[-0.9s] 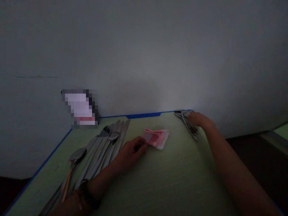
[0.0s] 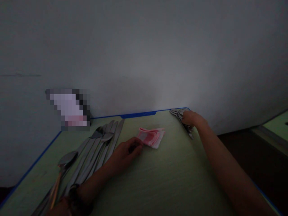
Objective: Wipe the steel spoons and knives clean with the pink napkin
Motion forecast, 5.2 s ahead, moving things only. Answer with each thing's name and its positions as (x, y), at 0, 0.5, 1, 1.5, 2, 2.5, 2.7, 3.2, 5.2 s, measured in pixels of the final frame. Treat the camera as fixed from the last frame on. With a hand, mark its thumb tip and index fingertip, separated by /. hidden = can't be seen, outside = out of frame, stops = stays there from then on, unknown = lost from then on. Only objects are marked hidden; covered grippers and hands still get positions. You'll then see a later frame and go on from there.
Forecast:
pink and white napkin: (151, 137) (151, 137) (151, 137) (149, 139) (147, 138) (145, 137) (144, 137) (145, 132) (145, 132)
shiny steel spoon: (99, 152) (99, 152) (99, 152) (99, 152) (99, 152) (99, 152) (99, 158) (127, 137) (132, 142)
left hand: (142, 147)/(143, 149) (142, 147)/(143, 148) (142, 148)/(143, 149) (141, 151)/(142, 152) (131, 146)/(131, 148) (103, 149)/(99, 152) (103, 146)/(100, 149) (132, 135)/(134, 141) unknown

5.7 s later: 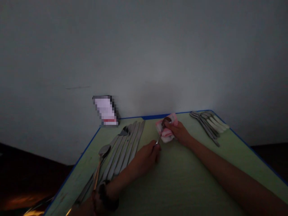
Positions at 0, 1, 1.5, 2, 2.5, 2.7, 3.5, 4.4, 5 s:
pink and white napkin: (167, 128) (168, 125) (169, 124) (167, 126) (166, 125) (168, 128) (169, 126) (170, 126) (170, 124)
shiny steel spoon: (160, 136) (168, 138) (162, 131) (161, 129) (163, 133) (164, 136) (164, 134) (165, 135) (165, 132)
left hand: (160, 146)/(160, 153) (159, 144)/(162, 145) (155, 139)/(158, 136) (156, 140)/(159, 141) (159, 145)/(162, 148) (160, 147)/(162, 151) (159, 146)/(158, 153) (159, 146)/(154, 160) (158, 141)/(157, 153)
right hand: (166, 124)/(164, 126) (176, 115)/(168, 118) (178, 116)/(168, 116) (170, 121)/(164, 122) (168, 122)/(164, 122) (165, 128)/(163, 122) (167, 120)/(165, 123) (168, 124)/(166, 121) (177, 113)/(167, 115)

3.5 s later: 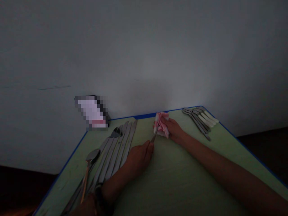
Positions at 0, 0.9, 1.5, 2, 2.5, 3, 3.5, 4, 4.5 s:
left hand: (152, 147)/(152, 153) (152, 147)/(147, 161) (150, 141)/(150, 154) (153, 147)/(149, 159) (153, 146)/(150, 159) (153, 144)/(150, 157) (153, 146)/(150, 159) (153, 146)/(151, 160) (150, 142)/(150, 156)
right hand: (160, 119)/(157, 122) (160, 123)/(158, 120) (169, 112)/(159, 114) (157, 127)/(155, 125) (162, 117)/(156, 124) (169, 111)/(158, 115) (158, 126)/(156, 127) (160, 119)/(155, 124) (167, 112)/(160, 113)

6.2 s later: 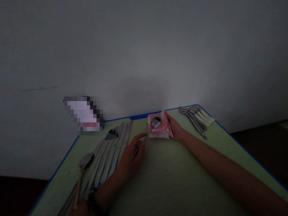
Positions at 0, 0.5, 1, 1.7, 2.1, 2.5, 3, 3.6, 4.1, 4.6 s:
pink and white napkin: (159, 125) (159, 125) (159, 126) (162, 127) (162, 130) (161, 130) (162, 126) (159, 126) stops
shiny steel spoon: (147, 135) (145, 132) (145, 132) (149, 134) (150, 138) (152, 140) (149, 136) (149, 136) (149, 136) hidden
left hand: (145, 143)/(146, 135) (144, 141)/(145, 135) (145, 143)/(145, 130) (146, 143)/(147, 135) (148, 146)/(152, 148) (150, 148)/(154, 150) (146, 143)/(150, 147) stops
right hand: (163, 112)/(151, 119) (161, 113)/(151, 118) (162, 113)/(150, 119) (160, 114)/(152, 120) (156, 120)/(153, 125) (155, 121)/(156, 126) (162, 113)/(154, 117) (162, 114)/(153, 123) (158, 132)/(155, 124) (160, 119)/(153, 119)

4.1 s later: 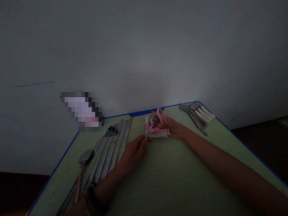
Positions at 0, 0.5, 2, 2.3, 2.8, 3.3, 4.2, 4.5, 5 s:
shiny steel spoon: (148, 133) hidden (150, 133) (155, 138) (156, 137) (156, 139) (157, 138) (156, 137) (154, 133)
right hand: (158, 128)/(155, 120) (160, 116)/(153, 115) (160, 113)/(152, 120) (160, 113)/(151, 120) (161, 113)/(151, 122) (160, 113)/(151, 123) (160, 113)/(150, 122) (160, 114)/(148, 124) (160, 114)/(147, 125)

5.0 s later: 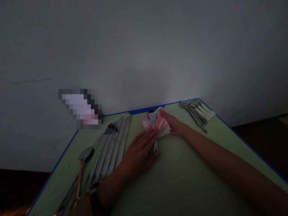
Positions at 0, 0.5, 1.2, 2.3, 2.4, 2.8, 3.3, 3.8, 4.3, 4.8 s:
shiny steel spoon: (154, 131) (158, 134) (154, 130) (156, 134) (156, 134) (156, 133) (155, 132) (153, 132) (153, 132) (149, 137)
left hand: (158, 152)/(161, 135) (159, 157)/(163, 141) (155, 150)/(159, 137) (161, 160)/(166, 154) (160, 159)/(166, 155) (161, 158)/(167, 155) (159, 157)/(164, 153) (158, 154)/(161, 152) (155, 149)/(161, 147) (153, 149)/(160, 151)
right hand: (160, 111)/(147, 122) (163, 109)/(151, 115) (162, 110)/(150, 117) (158, 112)/(151, 120) (158, 113)/(150, 120) (158, 113)/(151, 119) (157, 113)/(149, 120) (160, 111)/(150, 118) (165, 105)/(151, 112) (154, 120)/(148, 119)

